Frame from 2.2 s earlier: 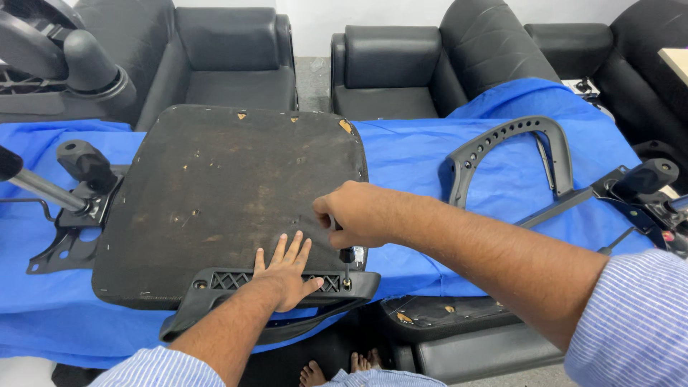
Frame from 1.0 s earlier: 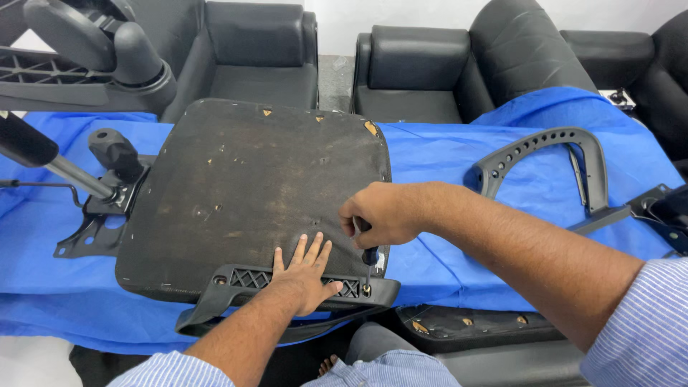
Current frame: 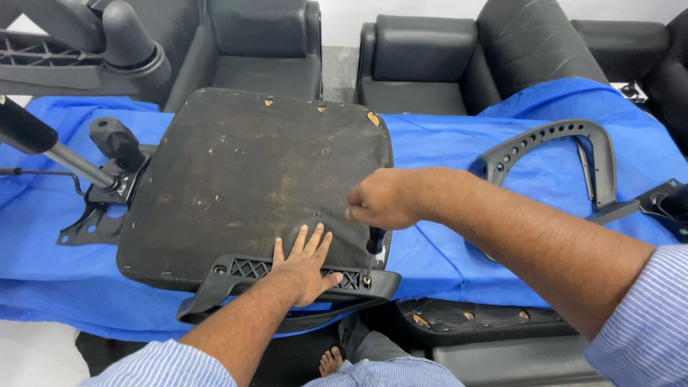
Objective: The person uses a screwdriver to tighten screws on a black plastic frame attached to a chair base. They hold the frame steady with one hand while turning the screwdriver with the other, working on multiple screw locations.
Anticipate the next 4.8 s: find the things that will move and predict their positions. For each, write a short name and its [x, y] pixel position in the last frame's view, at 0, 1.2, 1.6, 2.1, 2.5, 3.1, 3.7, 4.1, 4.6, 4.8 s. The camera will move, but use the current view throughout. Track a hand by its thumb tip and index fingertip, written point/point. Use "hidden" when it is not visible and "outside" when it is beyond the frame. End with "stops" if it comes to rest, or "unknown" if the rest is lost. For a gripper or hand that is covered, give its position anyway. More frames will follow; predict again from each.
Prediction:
black-handled screwdriver: [376, 239] [373, 239] [375, 243] [368, 241] [367, 241] [363, 247] [369, 240] [361, 235] [361, 243] [359, 248]
left hand: [341, 274]/[329, 234] [342, 273]/[329, 234] [341, 278]/[328, 233] [283, 221]/[298, 224] [289, 228]/[307, 232] [286, 205]/[305, 223] [331, 320]/[336, 247] [330, 314]/[338, 244] [340, 273]/[341, 241] [341, 273]/[340, 242]
right hand: [350, 218]/[361, 214] [367, 235]/[373, 220] [363, 235]/[371, 225] [357, 227]/[360, 218] [357, 228]/[359, 218] [358, 237]/[355, 229] [349, 223]/[351, 202] [340, 220]/[344, 200] [344, 205]/[337, 209] [341, 216]/[343, 229]

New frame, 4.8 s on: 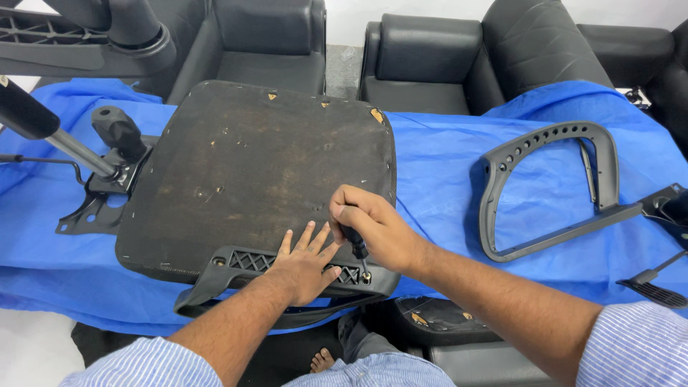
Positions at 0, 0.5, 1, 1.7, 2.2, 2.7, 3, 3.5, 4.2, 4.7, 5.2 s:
black-handled screwdriver: [357, 243] [371, 235] [373, 242] [371, 245] [369, 242] [372, 238] [371, 235] [371, 245] stops
right hand: [340, 211]/[342, 224] [362, 197]/[363, 195] [374, 245]/[376, 234] [369, 246]/[375, 235] [361, 226]/[370, 219] [358, 230]/[369, 220] [358, 207]/[358, 206] [352, 205]/[361, 204] [318, 213]/[343, 234] [359, 227]/[379, 228] [365, 247]/[368, 236]

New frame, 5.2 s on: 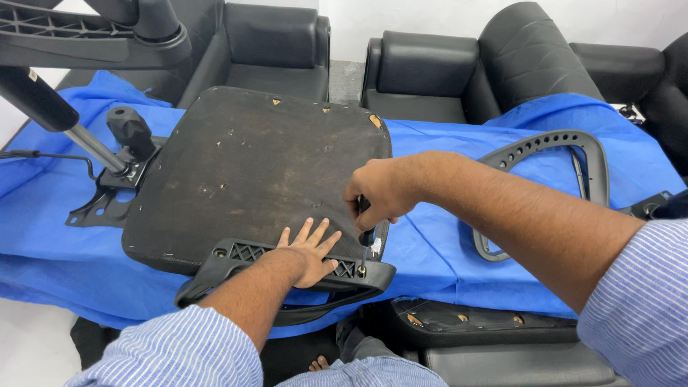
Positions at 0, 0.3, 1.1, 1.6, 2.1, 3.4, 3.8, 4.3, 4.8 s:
black-handled screwdriver: [367, 231] [366, 229] [367, 227] [366, 226] [366, 217] [378, 210] stops
left hand: [337, 261]/[338, 234] [337, 260]/[338, 234] [338, 257]/[339, 229] [338, 255]/[331, 223] [368, 243]/[356, 199] [390, 217]/[379, 199] [400, 218]/[378, 198] [389, 209]/[382, 187] [399, 216]/[383, 198]
right hand: [366, 231]/[369, 223] [374, 243]/[366, 232] [365, 224]/[366, 211] [371, 239]/[367, 225] [344, 185]/[352, 195] [373, 292]/[368, 240] [375, 292]/[368, 240] [374, 294]/[365, 239] [374, 292]/[366, 247]

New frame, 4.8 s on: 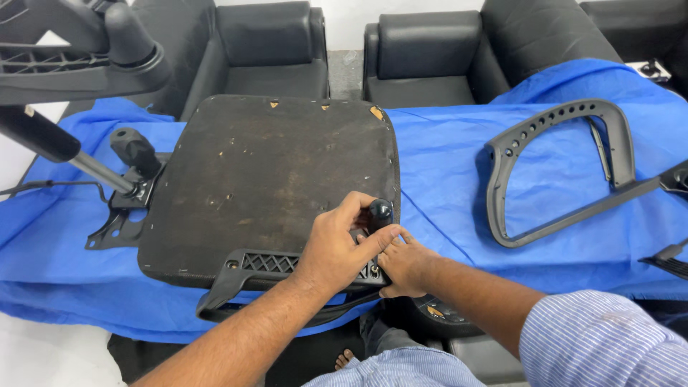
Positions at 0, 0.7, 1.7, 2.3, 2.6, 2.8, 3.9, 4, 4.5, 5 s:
black-handled screwdriver: [377, 221] [374, 219] [367, 227] [371, 230] [387, 234] [388, 228] [391, 228] [391, 228] [388, 235] [390, 230]
left hand: [397, 230]/[379, 211] [395, 220]/[388, 200] [365, 195]/[377, 216] [374, 198]/[401, 192] [400, 201]/[402, 227] [387, 193]/[392, 214] [385, 200]/[404, 208] [386, 200]/[408, 208] [402, 199]/[416, 225] [386, 199]/[411, 210]
right hand: [385, 299]/[374, 252] [385, 300]/[361, 243] [382, 300]/[371, 255] stops

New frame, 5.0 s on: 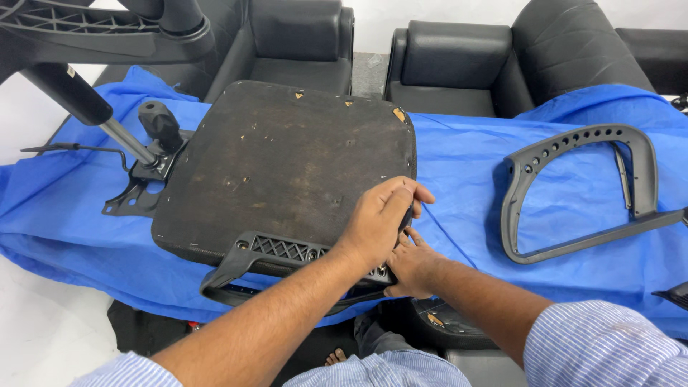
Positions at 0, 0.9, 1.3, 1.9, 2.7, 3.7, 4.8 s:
left hand: [406, 189]/[428, 203] [406, 192]/[423, 205] [410, 183]/[428, 200] [408, 196]/[422, 209] [405, 192]/[420, 203] [407, 195]/[421, 204] [429, 205]/[413, 194]
right hand: [389, 299]/[380, 249] [388, 298]/[374, 249] [387, 298]/[374, 239] [388, 298]/[376, 244] [387, 296]/[378, 245] [388, 296]/[376, 243] [387, 294]/[372, 233]

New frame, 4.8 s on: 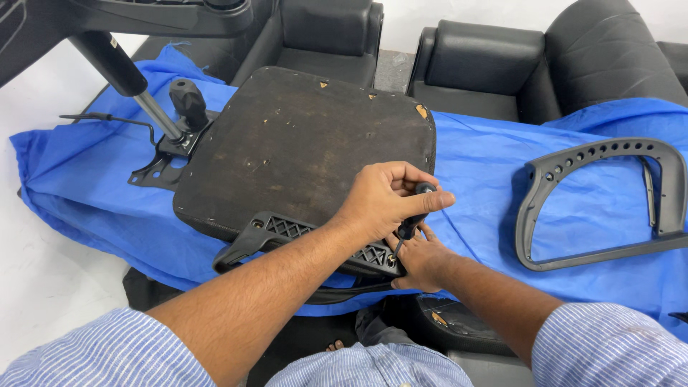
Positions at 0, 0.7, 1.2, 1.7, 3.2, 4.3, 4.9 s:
black-handled screwdriver: [412, 219] [406, 217] [409, 221] [404, 219] [397, 217] stops
left hand: [448, 199]/[432, 189] [416, 180]/[433, 199] [430, 189]/[440, 194] [427, 182]/[428, 163] [386, 264]/[382, 258] [377, 279]/[387, 245] [377, 279]/[387, 245]
right hand: [395, 289]/[385, 227] [394, 289]/[386, 231] [391, 289]/[382, 231] [399, 202]/[409, 179] [400, 169]/[388, 181] [385, 184]/[384, 203] [388, 176]/[381, 193]

